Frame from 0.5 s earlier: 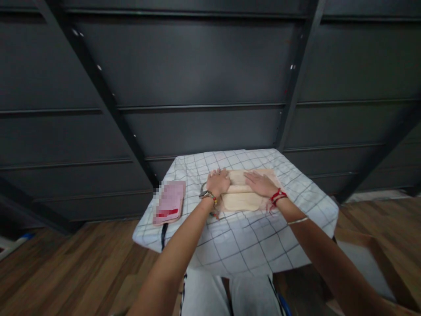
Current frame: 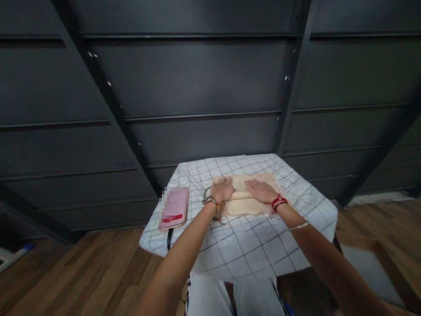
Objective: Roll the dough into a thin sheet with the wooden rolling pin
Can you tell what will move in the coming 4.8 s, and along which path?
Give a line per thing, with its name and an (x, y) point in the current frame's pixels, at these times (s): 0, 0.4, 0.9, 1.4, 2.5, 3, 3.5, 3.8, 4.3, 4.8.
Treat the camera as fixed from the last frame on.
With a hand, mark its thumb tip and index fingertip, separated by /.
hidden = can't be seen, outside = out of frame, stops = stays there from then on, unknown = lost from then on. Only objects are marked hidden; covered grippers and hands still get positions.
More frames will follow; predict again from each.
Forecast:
wooden rolling pin: (244, 196) (243, 195) (242, 199) (243, 203) (243, 189) (241, 189) (243, 195) (247, 204) (244, 194) (246, 201)
right hand: (248, 190)/(245, 187) (248, 190)/(244, 187) (248, 194)/(244, 190) (250, 199)/(245, 197) (247, 179)/(247, 180) (244, 176)/(246, 178) (249, 189)/(246, 190) (253, 206)/(252, 200) (250, 192)/(249, 192) (253, 201)/(252, 200)

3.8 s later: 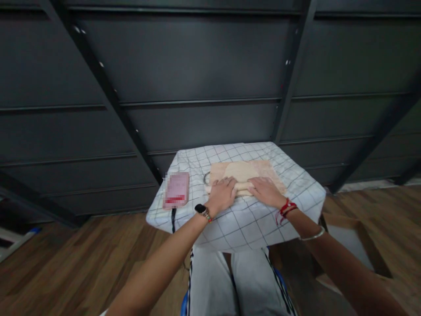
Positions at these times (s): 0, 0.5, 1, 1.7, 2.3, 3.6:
left hand: (236, 188)/(237, 182) (234, 171)/(232, 174) (233, 177)/(231, 180) (230, 182)/(230, 180) (230, 182)/(229, 181) (231, 188)/(231, 181)
right hand: (249, 187)/(248, 183) (247, 176)/(246, 176) (250, 183)/(249, 183) (252, 186)/(248, 183) (251, 187)/(249, 185) (253, 193)/(250, 187)

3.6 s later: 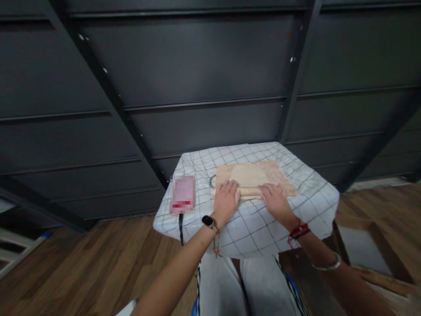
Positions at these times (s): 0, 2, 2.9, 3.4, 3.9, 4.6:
wooden rolling pin: (249, 191) (251, 182) (245, 169) stops
left hand: (239, 193)/(238, 185) (245, 176)/(245, 174) (233, 162)/(232, 165) (233, 158)/(232, 161) (235, 163)/(237, 166) (236, 160)/(234, 165)
right hand: (262, 197)/(258, 191) (264, 187)/(265, 180) (251, 162)/(253, 165) (249, 160)/(249, 155) (251, 160)/(253, 163) (251, 161)/(252, 163)

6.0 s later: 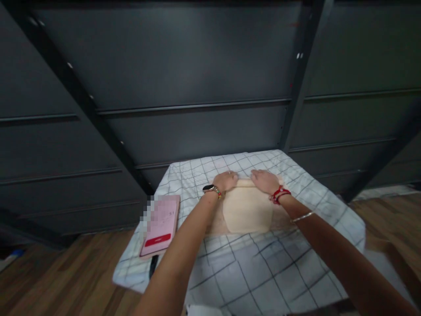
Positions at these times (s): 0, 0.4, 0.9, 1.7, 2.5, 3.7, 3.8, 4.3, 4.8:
wooden rolling pin: (247, 183) (250, 194) (249, 188) (255, 188) (252, 194) stops
left hand: (236, 176)/(237, 177) (241, 202)/(240, 188) (242, 192)/(241, 181) (235, 191)/(236, 180) (225, 200)/(226, 185) stops
right hand: (254, 177)/(253, 176) (257, 200)/(254, 189) (253, 194)/(253, 181) (248, 215)/(241, 205) (237, 229)/(236, 230) (241, 238)/(237, 238) (241, 240)/(238, 241) (245, 237)/(243, 237) (255, 243)/(250, 246)

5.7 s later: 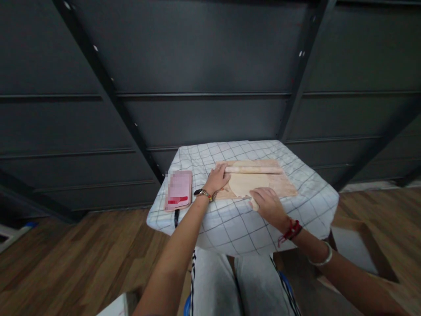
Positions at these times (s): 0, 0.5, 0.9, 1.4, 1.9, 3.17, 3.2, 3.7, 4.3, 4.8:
right hand: (252, 202)/(250, 196) (251, 196)/(252, 200) (260, 200)/(257, 201) (263, 198)/(259, 200) (268, 198)/(261, 197) (255, 191)/(251, 184) (254, 197)/(251, 189) (257, 194)/(259, 198) (253, 177)/(254, 179) (247, 187)/(245, 186)

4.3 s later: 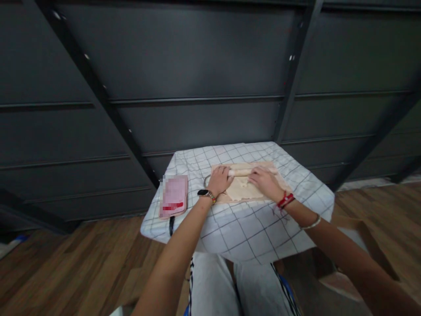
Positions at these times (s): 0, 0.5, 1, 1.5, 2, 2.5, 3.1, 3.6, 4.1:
wooden rolling pin: (249, 172) (250, 172) (251, 171) (250, 173) (247, 173) (248, 176) (248, 179) (245, 179) (247, 183)
left hand: (233, 177)/(231, 171) (233, 177)/(231, 172) (233, 177)/(230, 171) (232, 177)/(231, 171) (233, 173)/(232, 171) (237, 166)/(235, 166) (236, 171)/(236, 168) (236, 174)/(237, 164) (237, 173)/(238, 165)
right hand: (249, 179)/(250, 182) (243, 190)/(241, 189) (240, 203)/(244, 207) (243, 180)/(246, 183) (255, 170)/(252, 171) (255, 167)/(256, 169) (257, 171)/(259, 173) (256, 175)/(253, 174) (255, 175)/(255, 172)

